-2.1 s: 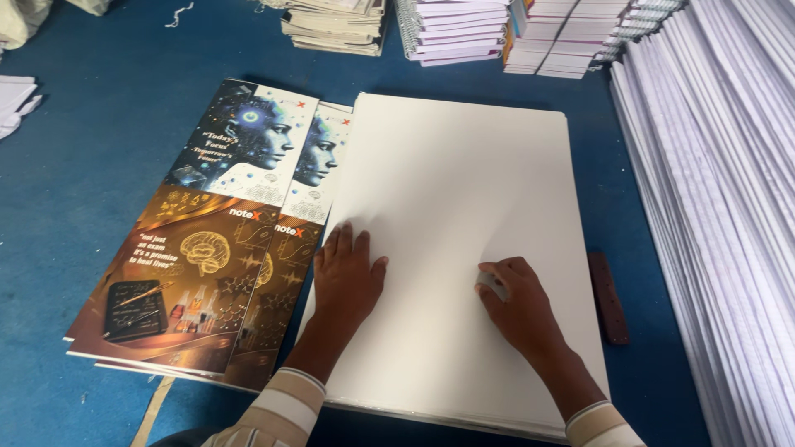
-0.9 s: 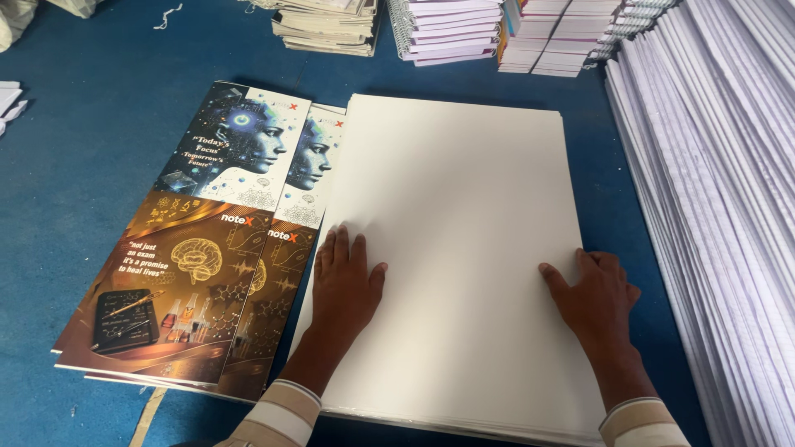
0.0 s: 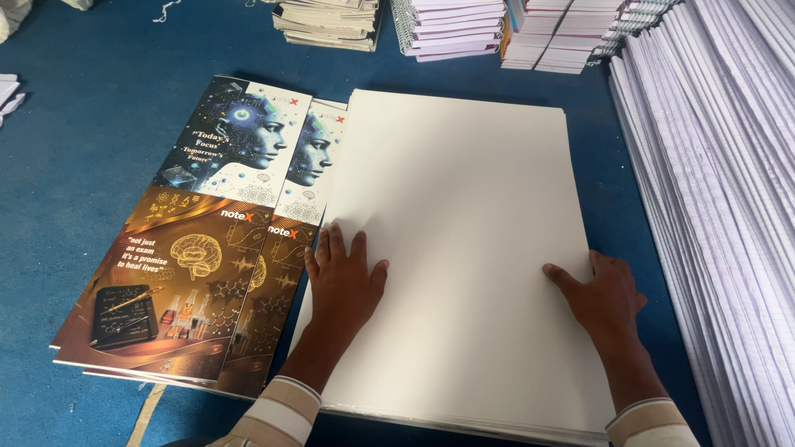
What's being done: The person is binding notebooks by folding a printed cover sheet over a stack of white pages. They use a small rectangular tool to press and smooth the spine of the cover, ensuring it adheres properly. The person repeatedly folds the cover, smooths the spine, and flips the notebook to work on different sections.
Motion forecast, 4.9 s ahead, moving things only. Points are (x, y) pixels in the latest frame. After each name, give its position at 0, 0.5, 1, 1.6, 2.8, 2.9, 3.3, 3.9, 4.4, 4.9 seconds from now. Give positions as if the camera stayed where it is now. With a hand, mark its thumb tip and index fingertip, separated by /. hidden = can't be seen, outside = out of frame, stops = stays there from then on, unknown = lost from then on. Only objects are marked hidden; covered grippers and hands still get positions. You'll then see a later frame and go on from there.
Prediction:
printed notebook cover sheet: (452, 241) (459, 238) (465, 236) (466, 233) (478, 243) (481, 245) (492, 248) (522, 253) (535, 255) (532, 249)
left hand: (384, 262)/(357, 232) (382, 264)/(358, 234) (381, 262)/(352, 229) (362, 246)/(330, 217) (371, 254)/(350, 227) (375, 257)/(355, 229) (391, 274)/(374, 240) (413, 276)/(398, 247) (417, 277)/(404, 250) (410, 272)/(401, 252)
right hand: (546, 270)/(594, 259) (556, 259)/(592, 255) (574, 258)/(583, 260) (576, 254)/(583, 252) (611, 266)/(621, 254) (612, 265)/(623, 254) (631, 264)/(638, 257) (660, 258)/(667, 260) (667, 242)/(666, 246) (635, 205)/(638, 206)

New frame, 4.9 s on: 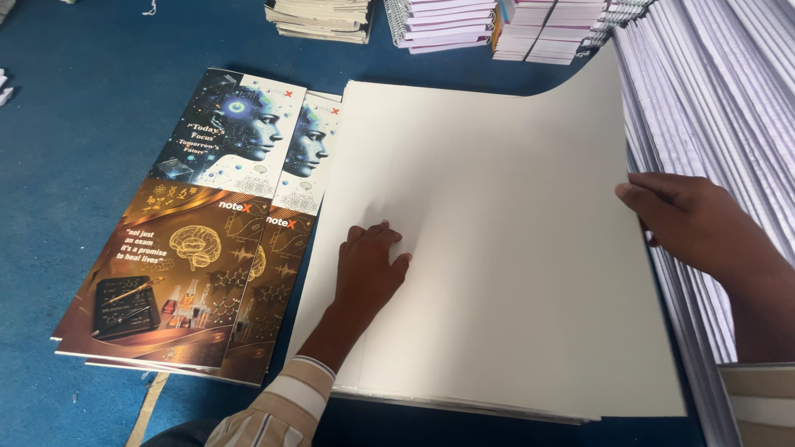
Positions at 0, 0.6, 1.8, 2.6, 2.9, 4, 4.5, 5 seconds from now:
printed notebook cover sheet: (524, 233) (517, 229) (481, 215) (457, 221) (457, 220) (452, 228) stops
left hand: (404, 259)/(395, 239) (397, 232)/(391, 242) (389, 226)/(385, 215) (404, 224)/(400, 244) (401, 221)/(396, 240) (396, 240)/(379, 207) stops
right hand: (626, 189)/(629, 191) (578, 202)/(575, 161) (471, 227)/(512, 159) (424, 246)/(461, 179) (464, 200)/(478, 165) (446, 215)/(466, 177) stops

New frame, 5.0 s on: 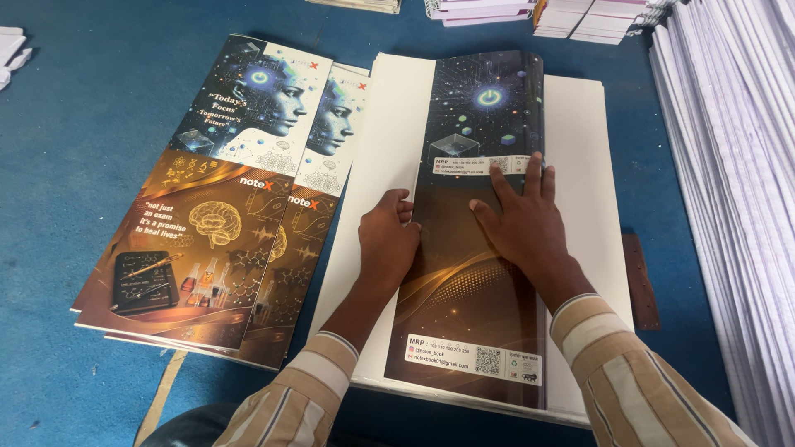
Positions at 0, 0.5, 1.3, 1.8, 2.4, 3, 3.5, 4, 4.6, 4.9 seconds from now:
left hand: (416, 227)/(405, 193) (421, 229)/(428, 213) (464, 210)/(449, 192) (467, 213)/(450, 182) (475, 206)/(459, 175) (477, 200)/(459, 158) (485, 199)/(458, 157) stops
right hand: (472, 206)/(493, 164) (473, 208)/(493, 170) (473, 210)/(493, 174) (476, 208)/(493, 173) (482, 209)/(512, 177) (485, 203)/(524, 171) (536, 188)/(534, 176) (597, 206)/(590, 207) (626, 272)/(652, 264) (626, 267)/(647, 268)

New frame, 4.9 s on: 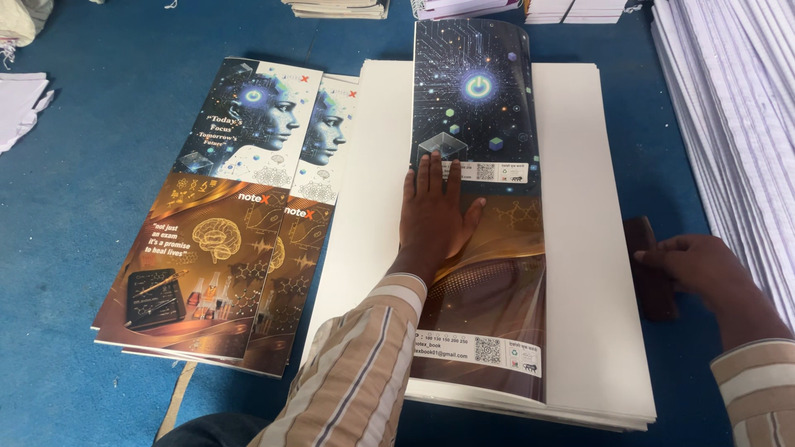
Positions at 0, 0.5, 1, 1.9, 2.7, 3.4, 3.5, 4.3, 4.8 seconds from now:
small brown rectangular tool: (650, 269) (619, 197) (553, 233) (558, 231) (558, 224) (555, 196) (554, 192) (551, 159) (551, 147)
right hand: (641, 256)/(664, 255) (612, 196)/(611, 161) (537, 249)/(527, 214) (553, 225)/(533, 200) (537, 226)/(536, 196) (534, 198)/(539, 171) (534, 194)/(539, 167) (529, 166)/(536, 142) (529, 155)/(537, 132)

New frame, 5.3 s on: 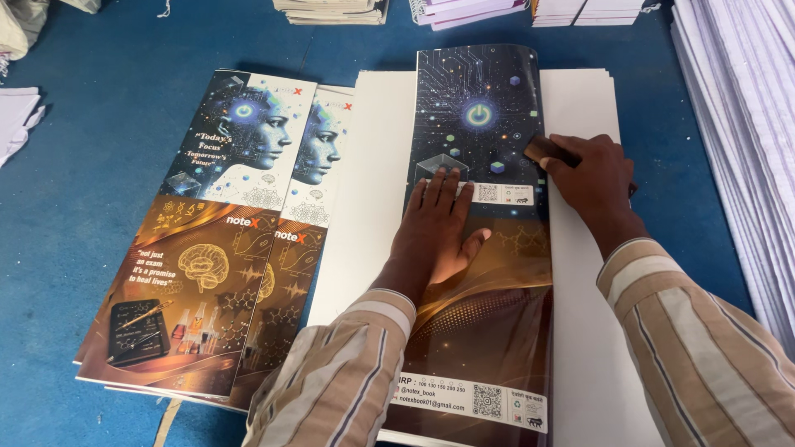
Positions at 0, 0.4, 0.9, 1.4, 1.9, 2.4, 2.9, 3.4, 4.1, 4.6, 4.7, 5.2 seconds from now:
small brown rectangular tool: (569, 164) (568, 155) (570, 147) (570, 137) (570, 126) (568, 116) (566, 104) (566, 98) (567, 95) (566, 108) (568, 109) (568, 124)
right hand: (545, 163)/(552, 142) (544, 155)/(554, 132) (545, 147)/(555, 126) (545, 136)/(555, 114) (545, 126)/(554, 106) (543, 116)/(552, 95) (543, 102)/(550, 84) (541, 92)/(552, 77) (543, 90)/(554, 71) (541, 109)/(551, 89) (542, 111)/(551, 89) (542, 128)/(549, 104)

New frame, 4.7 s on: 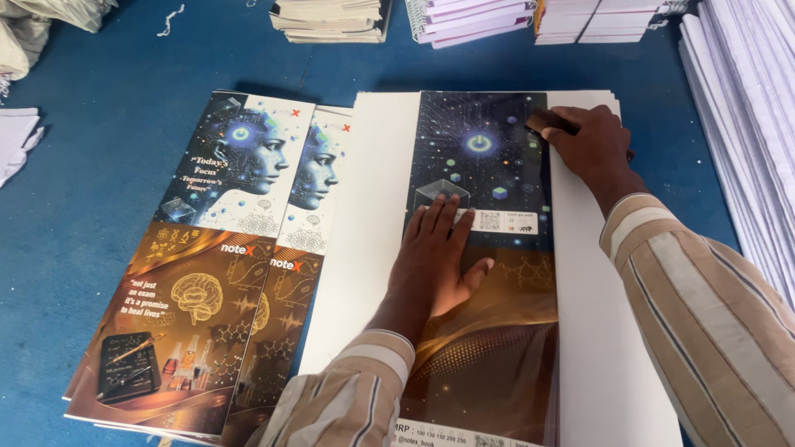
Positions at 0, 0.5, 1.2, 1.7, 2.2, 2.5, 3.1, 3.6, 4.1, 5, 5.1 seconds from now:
small brown rectangular tool: (571, 133) (572, 149) (570, 172) (567, 194) (569, 207) (570, 215) (572, 239) (572, 251) (575, 260) (575, 291) (575, 294)
left hand: (486, 260)/(466, 209) (489, 260)/(468, 208) (491, 260)/(467, 208) (491, 258)/(466, 207) (492, 258)/(466, 207) (492, 259)/(467, 208) (499, 273)/(468, 213) (499, 281)/(467, 215) stops
right hand: (544, 134)/(554, 112) (545, 152)/(552, 127) (541, 179)/(544, 154) (538, 200)/(542, 172) (538, 216)/(540, 188) (539, 225)/(539, 195) (544, 248)/(542, 216) (542, 259)/(542, 227) (545, 267)/(545, 235) (546, 300)/(543, 265) (543, 304)/(541, 268)

